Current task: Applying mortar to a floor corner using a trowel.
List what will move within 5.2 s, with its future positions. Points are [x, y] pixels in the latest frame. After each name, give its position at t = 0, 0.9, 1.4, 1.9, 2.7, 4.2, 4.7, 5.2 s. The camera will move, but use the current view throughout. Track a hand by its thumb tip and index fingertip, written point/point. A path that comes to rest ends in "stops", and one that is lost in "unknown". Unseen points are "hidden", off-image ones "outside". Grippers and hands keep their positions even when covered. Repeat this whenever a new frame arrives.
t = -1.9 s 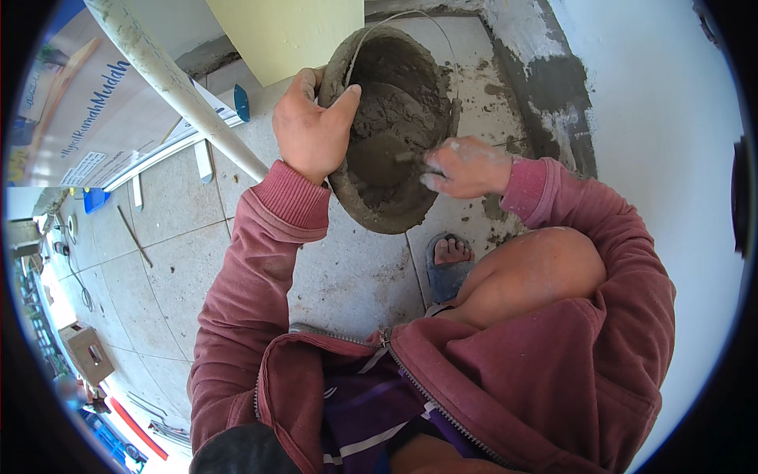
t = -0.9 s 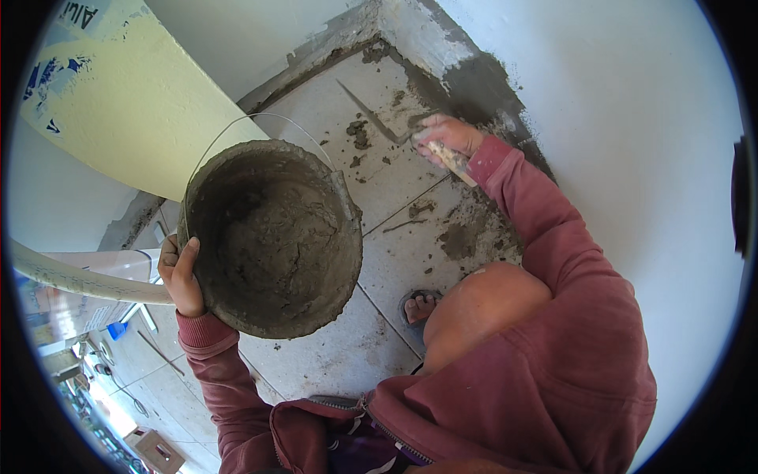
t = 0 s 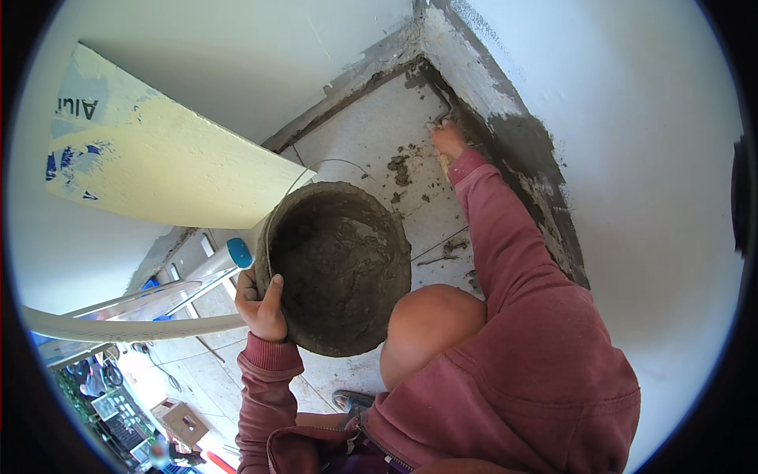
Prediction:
mortar bucket with wire handle: [334, 268] [325, 267] [309, 274] [314, 273] [321, 272] [331, 268] [328, 268] [319, 271]
pointed trowel with wooden handle: [448, 110] [466, 135] [381, 238] [374, 289] [435, 169] [443, 103] [444, 94] [440, 100]
right hand: [418, 138]/[427, 139] [452, 152]/[456, 155] [415, 239]/[414, 225] [394, 287]/[399, 271] [444, 172]/[448, 180] [424, 135]/[425, 133] [413, 120]/[415, 124] [423, 114]/[427, 119]

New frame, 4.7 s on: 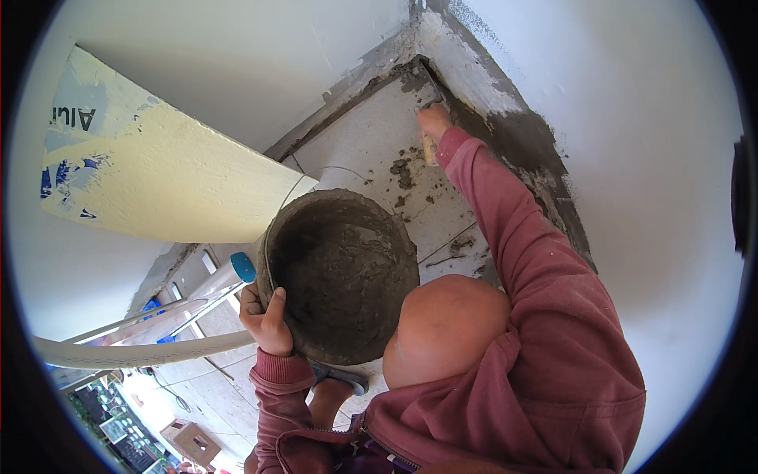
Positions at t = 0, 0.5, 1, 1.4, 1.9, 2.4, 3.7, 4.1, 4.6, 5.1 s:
mortar bucket with wire handle: [339, 276] [329, 280] [332, 279] [334, 278] [324, 286] [335, 279] stops
pointed trowel with wooden handle: [436, 98] [433, 104] [420, 108] [424, 96] [397, 114] [433, 96] [457, 138] [398, 222] [391, 288] [432, 153]
right hand: [407, 125]/[409, 129] [417, 119]/[421, 124] [403, 127]/[407, 132] [407, 105]/[403, 113] [398, 129]/[401, 131] [416, 110]/[417, 117] [450, 160]/[452, 161] [433, 219]/[436, 208] [422, 275]/[423, 257] [448, 153]/[451, 160]

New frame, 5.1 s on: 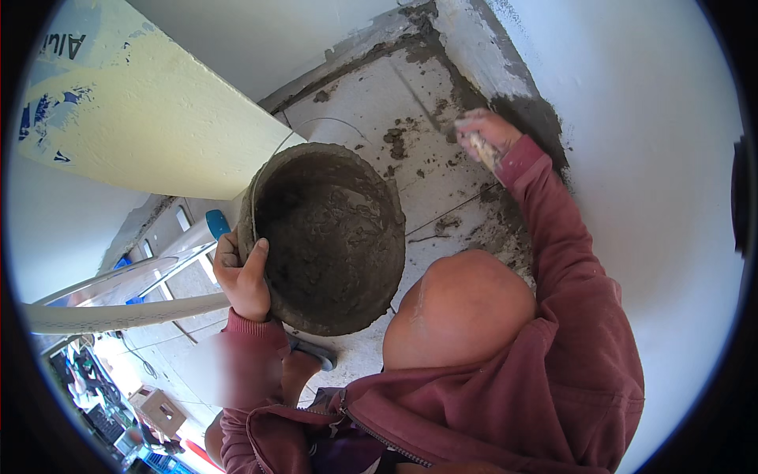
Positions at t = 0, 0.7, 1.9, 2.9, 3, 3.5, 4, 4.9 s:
pointed trowel with wooden handle: [439, 124] [435, 89] [458, 84] [453, 48] [462, 38] [404, 182] [390, 252] [445, 99]
left hand: [260, 242]/[254, 230] [253, 245]/[248, 233] [250, 246]/[246, 238] [264, 243]/[256, 228] [266, 241]/[258, 226] [286, 231]/[276, 218] [274, 223]/[264, 210] [246, 229]/[244, 222]
right hand: [457, 127]/[458, 135] [422, 104]/[424, 104] [442, 102]/[447, 105] [443, 70]/[447, 68] [446, 65]/[450, 65] [430, 191]/[438, 175] [420, 244]/[426, 224] [443, 120]/[439, 125]

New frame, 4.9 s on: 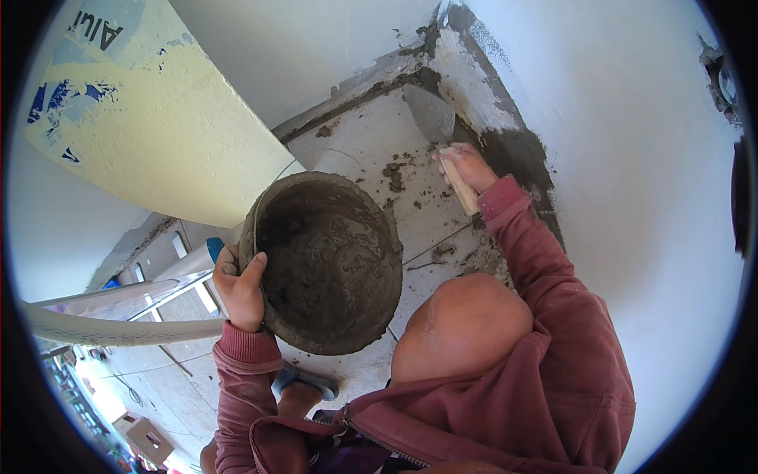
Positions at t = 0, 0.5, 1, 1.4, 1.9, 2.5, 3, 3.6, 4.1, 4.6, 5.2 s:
mortar bucket with wire handle: [322, 262] [329, 260] [323, 261] [325, 262] [328, 262] [332, 262] [336, 265] [336, 265] [338, 265] [333, 264] [328, 265]
pointed trowel with wooden handle: [441, 135] [449, 81] [458, 86] [453, 94] [456, 73] [455, 45] [454, 71] [449, 95] [440, 77] [448, 82] [443, 115]
left hand: [260, 253]/[256, 247] [267, 251]/[262, 242] [259, 252]/[255, 243] [264, 255]/[259, 245] [267, 256]/[262, 247] [274, 253]/[269, 243] [281, 259]/[273, 244] [279, 260]/[272, 248] [278, 261]/[271, 249] [275, 257]/[269, 245] [269, 257]/[264, 252]
right hand: [439, 155]/[435, 160] [429, 104]/[438, 104] [431, 114]/[446, 107] [429, 113]/[434, 114] [430, 92]/[438, 96] [450, 49]/[448, 56] [442, 87]/[439, 94] [437, 103]/[435, 111] [425, 106]/[438, 101] [432, 91]/[434, 100] [429, 127]/[436, 134]

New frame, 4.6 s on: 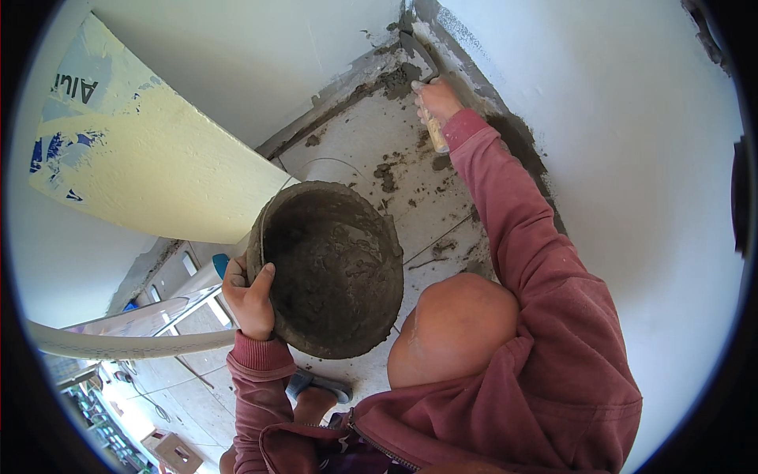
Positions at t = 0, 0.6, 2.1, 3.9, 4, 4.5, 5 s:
mortar bucket with wire handle: [326, 269] [321, 270] [323, 265] [316, 289] [319, 289] [317, 285] [306, 282]
pointed trowel with wooden handle: [430, 73] [430, 108] [359, 213] [382, 241] [381, 229] [405, 258] [372, 287]
left hand: [268, 267]/[263, 256] [263, 267]/[259, 263] [270, 274]/[263, 271] [288, 291]/[272, 269] [287, 289]/[271, 268] [281, 275]/[267, 255] [247, 292]/[243, 275]
right hand: [414, 85]/[418, 94] [417, 122]/[426, 128] [380, 225]/[380, 217] [414, 259]/[416, 245] [413, 255]/[415, 241] [429, 259]/[436, 248] [408, 285]/[410, 273]

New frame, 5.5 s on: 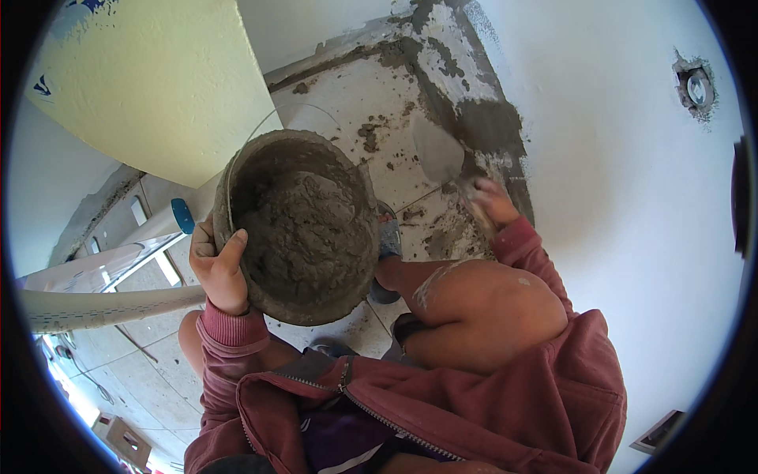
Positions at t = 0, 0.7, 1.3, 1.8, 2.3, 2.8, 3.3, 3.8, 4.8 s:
pointed trowel with wooden handle: [451, 171] [459, 104] [452, 78] [456, 100] [466, 117] [375, 178] [376, 217] [365, 239] [437, 122]
left hand: [234, 235]/[224, 211] [246, 232]/[235, 208] [251, 240]/[240, 216] [253, 251]/[242, 231] [260, 251]/[242, 219] [281, 230]/[255, 200] [293, 216]/[266, 187] [266, 218]/[249, 191] [256, 232]/[240, 202]
right hand: [468, 191]/[462, 192] [435, 124]/[443, 125] [430, 97]/[436, 95] [444, 119]/[449, 123] [451, 138]/[454, 142] [416, 201]/[413, 185] [414, 221]/[414, 207] [399, 249]/[398, 237] [422, 145]/[425, 142]

